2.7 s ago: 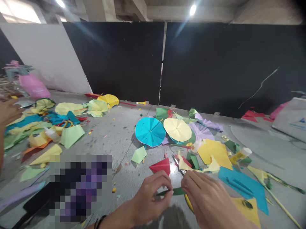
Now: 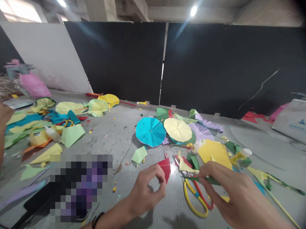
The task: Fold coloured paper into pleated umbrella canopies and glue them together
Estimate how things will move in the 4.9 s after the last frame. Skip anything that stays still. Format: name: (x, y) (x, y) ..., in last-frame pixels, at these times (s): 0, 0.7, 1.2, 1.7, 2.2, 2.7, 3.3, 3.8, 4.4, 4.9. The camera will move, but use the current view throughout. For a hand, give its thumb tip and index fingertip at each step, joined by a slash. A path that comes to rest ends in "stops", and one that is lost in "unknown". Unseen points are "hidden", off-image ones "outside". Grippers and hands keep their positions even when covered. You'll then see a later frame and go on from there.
dark green pleated paper canopy: (203, 180) (181, 178) (182, 190) (174, 175) (176, 183) (173, 185) (172, 184) (174, 186) (174, 180) (172, 180)
left hand: (164, 184)/(165, 188) (168, 181)/(169, 181) (170, 186)/(165, 188) (163, 167)/(159, 174) (171, 178)/(166, 176) (170, 179)/(168, 177) (167, 178)/(169, 177) (168, 175)/(168, 172) (165, 171)/(165, 169) (169, 178)/(167, 177)
right hand: (203, 177)/(199, 184) (182, 180)/(179, 178) (182, 177)/(179, 183) (182, 185)/(175, 185) (187, 179)/(180, 184) (184, 175)/(182, 179) (183, 176)/(174, 176) (185, 178)/(174, 171) (180, 176)/(177, 163) (187, 180)/(180, 185)

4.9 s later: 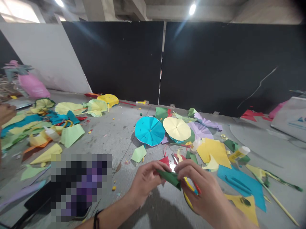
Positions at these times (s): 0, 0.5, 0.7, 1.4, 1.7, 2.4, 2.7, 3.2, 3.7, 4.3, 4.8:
dark green pleated paper canopy: (171, 178) (172, 182) (172, 187) (170, 183) (171, 182) (174, 174) (173, 173) (169, 167) (167, 165) (172, 168) (176, 174)
left hand: (168, 176)/(166, 175) (163, 177)/(168, 172) (163, 175)/(165, 174) (169, 170)/(163, 177) (169, 175)/(169, 175) (168, 175)/(160, 175) (166, 172)/(160, 171) (163, 166)/(156, 166) (160, 164)/(158, 165) (172, 190)/(171, 164) (165, 169)/(170, 170)
right hand: (185, 178)/(179, 182) (185, 181)/(177, 186) (187, 186)/(177, 188) (180, 182)/(174, 181) (185, 180)/(174, 173) (184, 168)/(190, 179) (185, 165)/(192, 175) (181, 156)/(181, 163) (178, 158)/(180, 162) (180, 159)/(179, 167) (180, 166)/(186, 171)

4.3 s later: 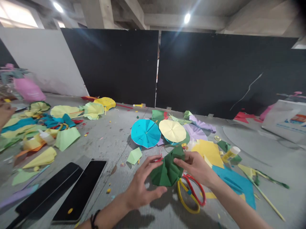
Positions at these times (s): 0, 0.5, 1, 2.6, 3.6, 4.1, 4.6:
dark green pleated paper canopy: (167, 170) (171, 176) (169, 181) (163, 179) (161, 191) stops
left hand: (165, 190)/(165, 165) (158, 169)/(164, 171) (150, 158)/(150, 157) (149, 160)/(150, 156) (99, 181)/(98, 169) unknown
right hand: (172, 159)/(173, 167) (172, 165)/(179, 170) (183, 174)/(176, 172) unknown

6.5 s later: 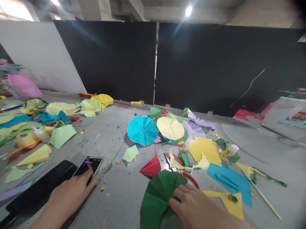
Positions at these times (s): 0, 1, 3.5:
dark green pleated paper canopy: (162, 197) (159, 167) (153, 169)
red folded paper: (151, 167) hidden (169, 168)
left hand: (94, 177)/(94, 180) (146, 158)/(146, 155) (150, 164)/(152, 154)
right hand: (179, 211)/(173, 211) (176, 152)/(182, 163) (180, 173)/(179, 187)

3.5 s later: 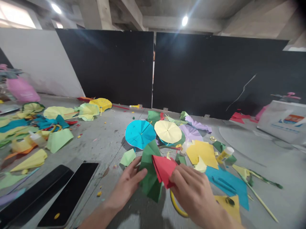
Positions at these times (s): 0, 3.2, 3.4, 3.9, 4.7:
dark green pleated paper canopy: (149, 172) (148, 197) stops
red folded paper: (164, 169) (131, 166) stops
blue and purple paper umbrella: (140, 134) (189, 160) (188, 161) (188, 160) (191, 162)
left hand: (146, 167)/(148, 157) (153, 155)/(161, 153) (155, 157)/(162, 155) (155, 155)/(161, 159) (157, 160)/(159, 171)

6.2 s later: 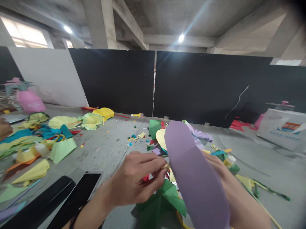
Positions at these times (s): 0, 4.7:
blue and purple paper umbrella: (196, 174) (185, 157)
left hand: (164, 169)/(169, 173) (161, 155)/(165, 152)
right hand: (189, 169)/(183, 186) (173, 140)/(174, 143)

